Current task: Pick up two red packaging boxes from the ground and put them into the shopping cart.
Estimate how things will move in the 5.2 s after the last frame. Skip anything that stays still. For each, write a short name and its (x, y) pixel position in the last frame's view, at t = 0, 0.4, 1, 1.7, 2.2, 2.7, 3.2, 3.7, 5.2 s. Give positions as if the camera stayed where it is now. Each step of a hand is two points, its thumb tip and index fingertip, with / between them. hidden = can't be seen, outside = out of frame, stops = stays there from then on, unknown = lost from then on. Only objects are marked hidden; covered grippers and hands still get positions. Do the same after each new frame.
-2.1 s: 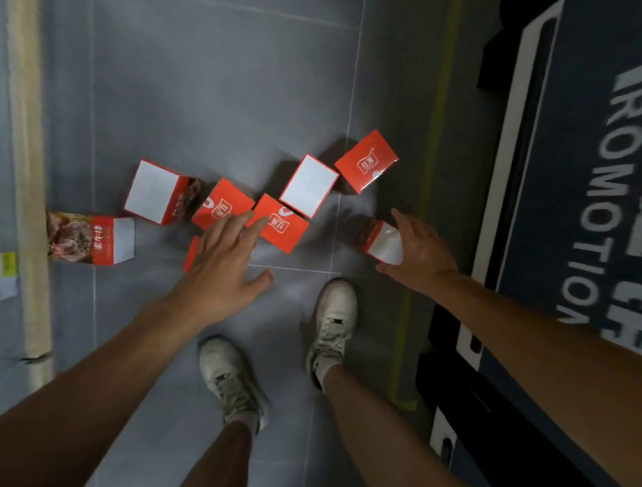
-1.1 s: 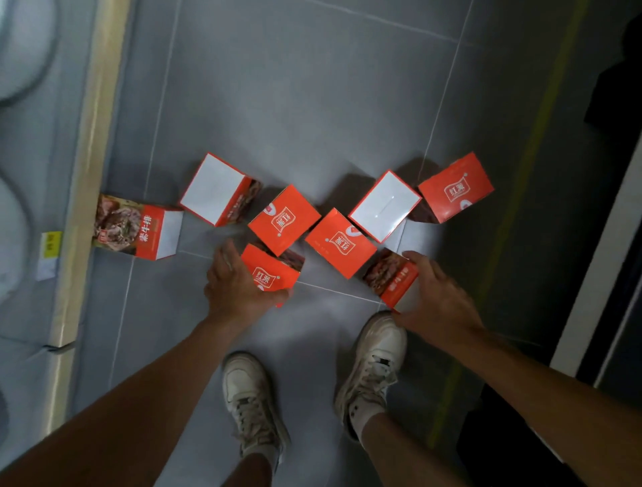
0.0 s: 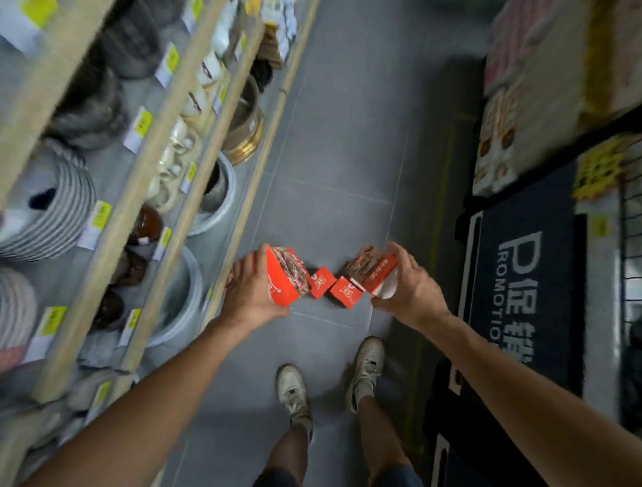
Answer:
red packaging box with logo top: (285, 275) (143, 418) hidden hidden hidden hidden hidden hidden outside
red packaging box with white end: (374, 272) (389, 257) (111, 330) hidden hidden hidden hidden hidden hidden
left hand: (290, 315)/(264, 249) (255, 386)/(164, 229) unknown
right hand: (367, 307)/(387, 245) (378, 327)/(428, 209) unknown

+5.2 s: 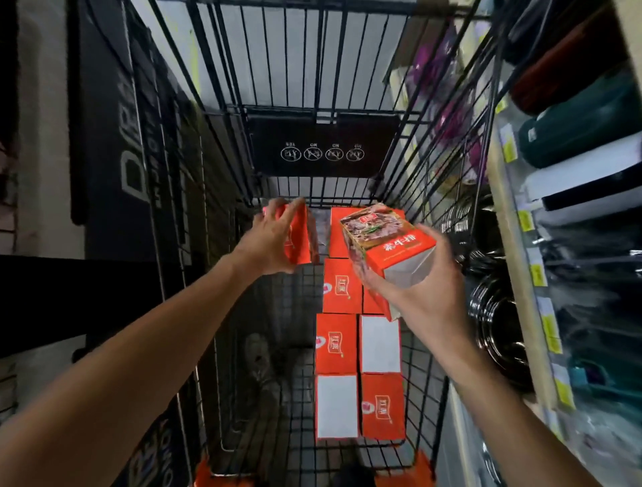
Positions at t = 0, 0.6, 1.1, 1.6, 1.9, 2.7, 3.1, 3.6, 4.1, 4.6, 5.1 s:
red packaging box with logo top: (298, 233) (311, 234) (310, 236) (310, 236) (310, 236) (310, 236) hidden hidden hidden hidden hidden
red packaging box with white end: (387, 251) (390, 258) (389, 217) (386, 217) (408, 231) (408, 231) (408, 231) hidden hidden hidden hidden
left hand: (293, 273)/(299, 195) (311, 269)/(309, 203) (291, 281)/(286, 230) (261, 278)/(248, 210) (264, 197)/(252, 56) unknown
right hand: (365, 273)/(416, 225) (368, 276)/(418, 234) (365, 193)/(413, 170) (363, 193)/(419, 145) (416, 130)/(446, 57) unknown

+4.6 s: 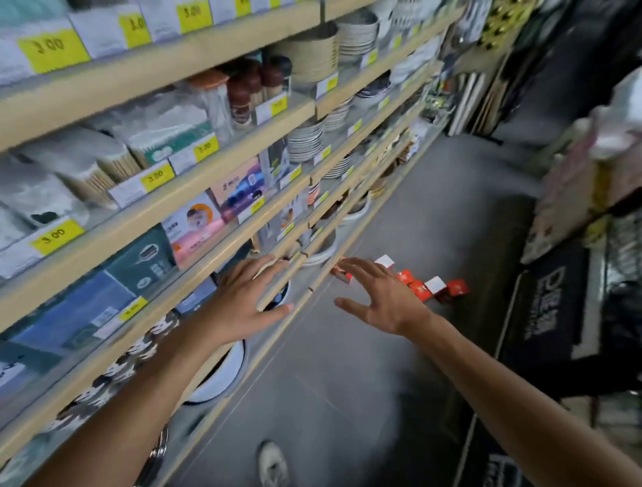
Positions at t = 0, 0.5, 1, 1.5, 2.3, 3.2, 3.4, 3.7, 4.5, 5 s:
red packaging box with logo top: (404, 278) (404, 278) (404, 278) (404, 278) (404, 278) (402, 277) (398, 273) (389, 278) (413, 230) (429, 184)
red packaging box with logo top and label: (419, 291) (419, 291) (419, 291) (419, 291) (419, 291) (419, 291) (419, 291) (416, 290) (442, 242) (464, 192)
left hand: (291, 304)/(286, 260) (400, 269)/(400, 234) (473, 241)/(471, 212) (461, 213)/(454, 200) (428, 257)/(420, 248) (401, 284)/(405, 264) (395, 281)/(399, 261) (390, 286)/(389, 265) (413, 239)/(409, 219) (431, 196)/(422, 169)
right hand: (336, 298)/(341, 262) (445, 290)/(456, 260) (521, 256)/(527, 235) (498, 229)/(506, 213) (449, 266)/(454, 254) (424, 286)/(431, 269) (416, 284)/(425, 266) (412, 295)/(422, 279) (447, 249)/(450, 232) (468, 202)/(474, 179)

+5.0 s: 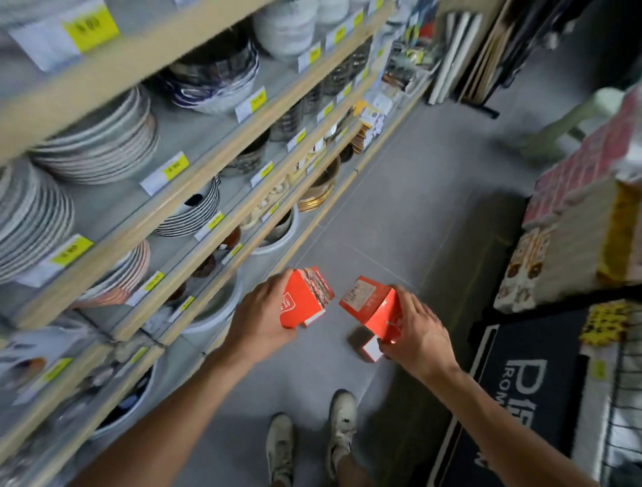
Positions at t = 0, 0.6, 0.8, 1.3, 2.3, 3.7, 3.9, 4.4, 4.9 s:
red packaging box with logo top: (305, 297) (121, 393) outside hidden hidden hidden hidden hidden hidden
red packaging box with logo top and label: (373, 307) (277, 315) (157, 383) outside hidden hidden hidden hidden hidden
left hand: (300, 332)/(290, 268) (144, 462)/(41, 384) outside unknown
right hand: (371, 342)/(392, 286) (304, 370)/(288, 291) (199, 435)/(157, 348) outside unknown

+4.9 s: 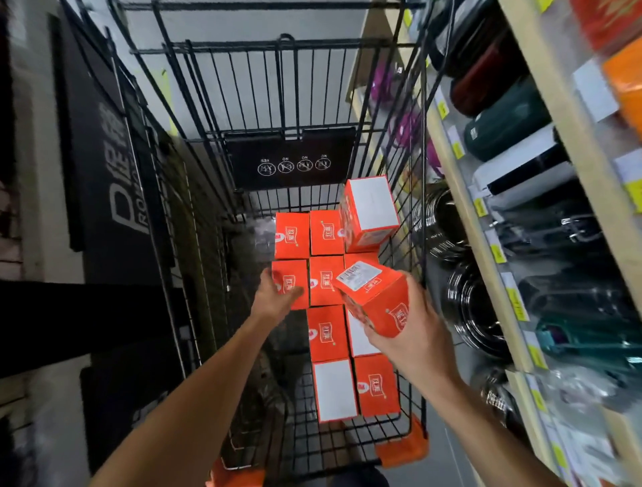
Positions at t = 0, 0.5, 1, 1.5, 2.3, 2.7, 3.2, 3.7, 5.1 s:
red packaging box with logo top and label: (375, 296) (372, 276) (369, 263) (374, 276) (374, 276) (374, 276) (374, 276) (374, 276) hidden
left hand: (301, 287)/(274, 270) (272, 318)/(248, 276) (248, 333)/(216, 273) (229, 268)/(213, 177) unknown
right hand: (365, 329)/(401, 274) (347, 278)/(395, 256) (340, 259)/(395, 243) (368, 233)/(396, 176) unknown

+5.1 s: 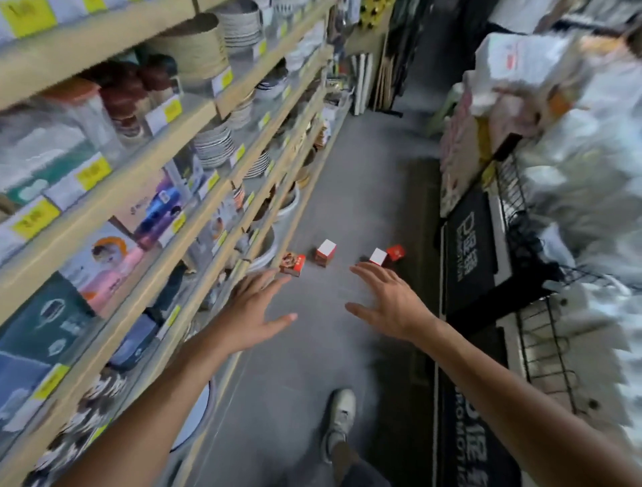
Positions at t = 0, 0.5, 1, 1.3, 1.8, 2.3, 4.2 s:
red packaging box with white end: (325, 252) (325, 252) (325, 252) (325, 252) (325, 252) (325, 252) (336, 243)
left hand: (294, 314)/(290, 273) (364, 233)/(354, 213) (362, 194)/(354, 177) (348, 174)/(340, 166) (339, 178)/(328, 174) (328, 224)/(320, 225) (303, 255)/(293, 266)
right hand: (346, 302)/(352, 265) (399, 237)/(402, 216) (398, 197)/(402, 179) (383, 177)/(386, 162) (366, 179)/(365, 167) (354, 211)/(347, 200) (341, 247)/(333, 235)

